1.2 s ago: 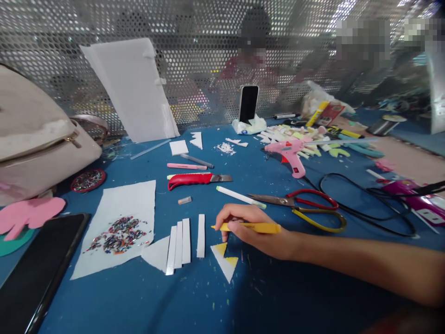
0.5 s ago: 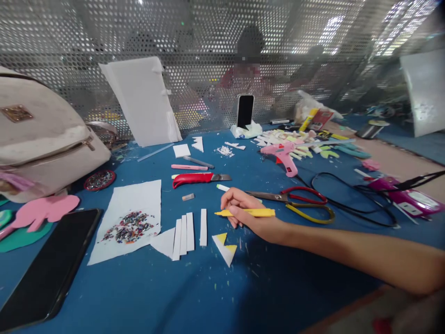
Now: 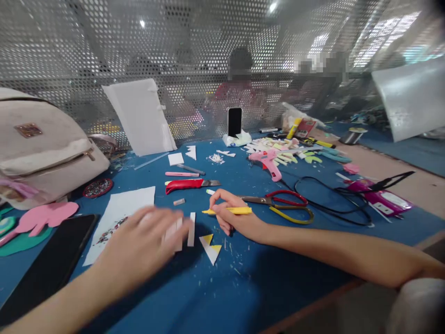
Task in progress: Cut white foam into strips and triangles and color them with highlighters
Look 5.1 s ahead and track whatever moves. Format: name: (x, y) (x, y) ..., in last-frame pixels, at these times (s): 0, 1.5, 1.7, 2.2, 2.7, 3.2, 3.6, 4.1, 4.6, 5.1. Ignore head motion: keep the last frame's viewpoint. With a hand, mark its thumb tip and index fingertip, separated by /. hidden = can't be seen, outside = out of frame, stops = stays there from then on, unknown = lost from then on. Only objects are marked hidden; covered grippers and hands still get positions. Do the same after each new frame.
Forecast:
yellow highlighter: (231, 211) (253, 248) (257, 265) (243, 239) (236, 175) (245, 174) stops
translucent cap of yellow highlighter: (179, 201) hidden hidden (197, 234) (238, 200) (260, 181) stops
white highlighter with green end: (226, 198) (226, 198) (226, 198) (226, 198) (226, 198) (221, 199) (219, 190) (211, 193) (205, 186) (201, 186)
translucent cap of green highlighter: (210, 192) (210, 192) (210, 192) (210, 192) (210, 192) (206, 193) (206, 185) (197, 188) (194, 181) (190, 180)
left hand: (177, 230)/(181, 217) (205, 247)/(204, 256) (203, 276)/(207, 272) (176, 236)/(189, 229) (222, 265)/(213, 221) (203, 260)/(213, 225) (206, 259)/(217, 219) (208, 264)/(211, 226) (189, 265)/(203, 247) (178, 264)/(195, 251)
right hand: (211, 207)/(214, 209) (231, 239)/(236, 261) (242, 255)/(245, 279) (224, 249)/(214, 250) (239, 176)/(243, 177) (222, 202)/(225, 202) (220, 193)/(216, 198) (207, 196)/(206, 200) (201, 190)/(204, 198) (194, 190)/(192, 193)

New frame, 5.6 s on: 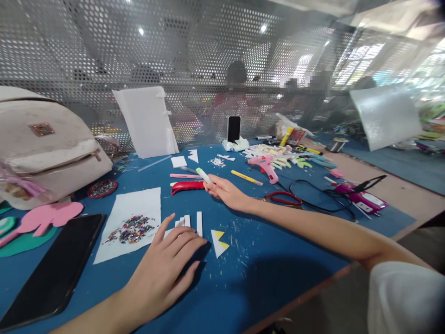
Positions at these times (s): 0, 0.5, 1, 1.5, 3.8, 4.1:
white highlighter with green end: (209, 181) (205, 178) (242, 192) (238, 210) stops
translucent cap of green highlighter: (209, 190) (222, 199) stops
left hand: (192, 258)/(210, 243) (194, 261)/(213, 254) (212, 274)/(223, 258) (224, 278)/(226, 250) unknown
right hand: (205, 183)/(207, 191) (204, 182)/(206, 190) (220, 201)/(235, 196) (220, 223)/(221, 217) (217, 221)/(229, 226) (216, 217)/(228, 224)

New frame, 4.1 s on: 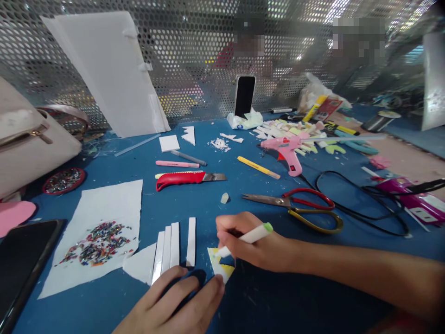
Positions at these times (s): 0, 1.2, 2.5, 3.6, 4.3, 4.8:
right hand: (213, 239)/(231, 247) (214, 234)/(230, 243) (216, 242)/(232, 250) (218, 240)/(236, 255) (216, 238)/(236, 248) (218, 233)/(235, 249)

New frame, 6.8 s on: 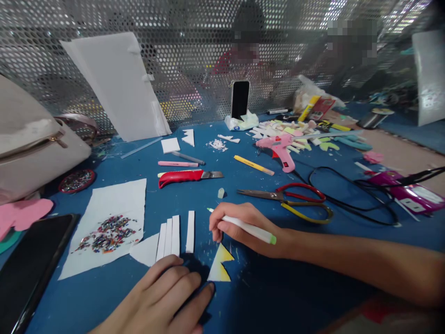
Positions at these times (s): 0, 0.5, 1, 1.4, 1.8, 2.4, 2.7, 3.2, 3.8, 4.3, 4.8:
white highlighter with green end: (246, 227) (247, 234) (252, 243) (252, 236) (253, 252) (251, 263) (247, 254) (243, 250) (243, 251) (242, 249) (250, 267)
notched foam triangle with yellow tips: (218, 265) (224, 270) (217, 285) (218, 281) (213, 275) stops
left hand: (203, 317)/(214, 288) (199, 300)/(212, 270) (214, 320)/(208, 261) (211, 287)/(210, 267) (204, 284)/(203, 261) stops
right hand: (219, 223)/(215, 233) (219, 234)/(214, 244) (221, 249)/(217, 259) (228, 234)/(218, 231) (222, 258)/(223, 256) (221, 271)/(233, 266) (217, 254)/(230, 253) (213, 252)/(227, 253) (213, 259)/(228, 258) (213, 258)/(225, 255) (219, 279)/(235, 274)

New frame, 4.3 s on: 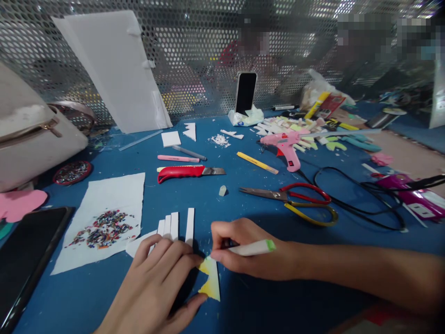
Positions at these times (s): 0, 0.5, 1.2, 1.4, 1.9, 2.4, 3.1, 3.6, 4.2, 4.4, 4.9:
white highlighter with green end: (243, 250) (252, 271) (251, 266) (252, 256) (249, 251) (249, 247) (252, 256) (254, 255) (252, 261) (249, 250) (247, 254)
right hand: (212, 259)/(226, 257) (219, 282)/(236, 277) (219, 284)/(234, 281) (218, 261)/(235, 264) (217, 248)/(235, 253) (217, 246)/(235, 251) (218, 253)/(235, 258) (220, 249)/(237, 254) (220, 262)/(238, 263) (219, 252)/(237, 255) (216, 256)/(230, 257)

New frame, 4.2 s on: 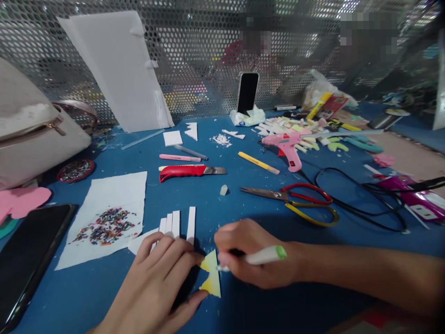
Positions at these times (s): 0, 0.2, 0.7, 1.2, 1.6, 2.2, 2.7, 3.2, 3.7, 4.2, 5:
white highlighter with green end: (253, 260) (250, 249) (248, 253) (244, 253) (246, 254) (244, 254) (245, 252) (247, 251) (249, 247) (254, 261) (251, 253)
right hand: (221, 260)/(239, 262) (220, 250)/(238, 253) (217, 254)/(231, 255) (213, 259)/(223, 256) (214, 260)/(229, 258) (212, 262)/(223, 258) (212, 259)/(226, 256) (215, 258)/(230, 259) (217, 247)/(235, 250) (221, 259)/(238, 263) (218, 249)/(235, 252)

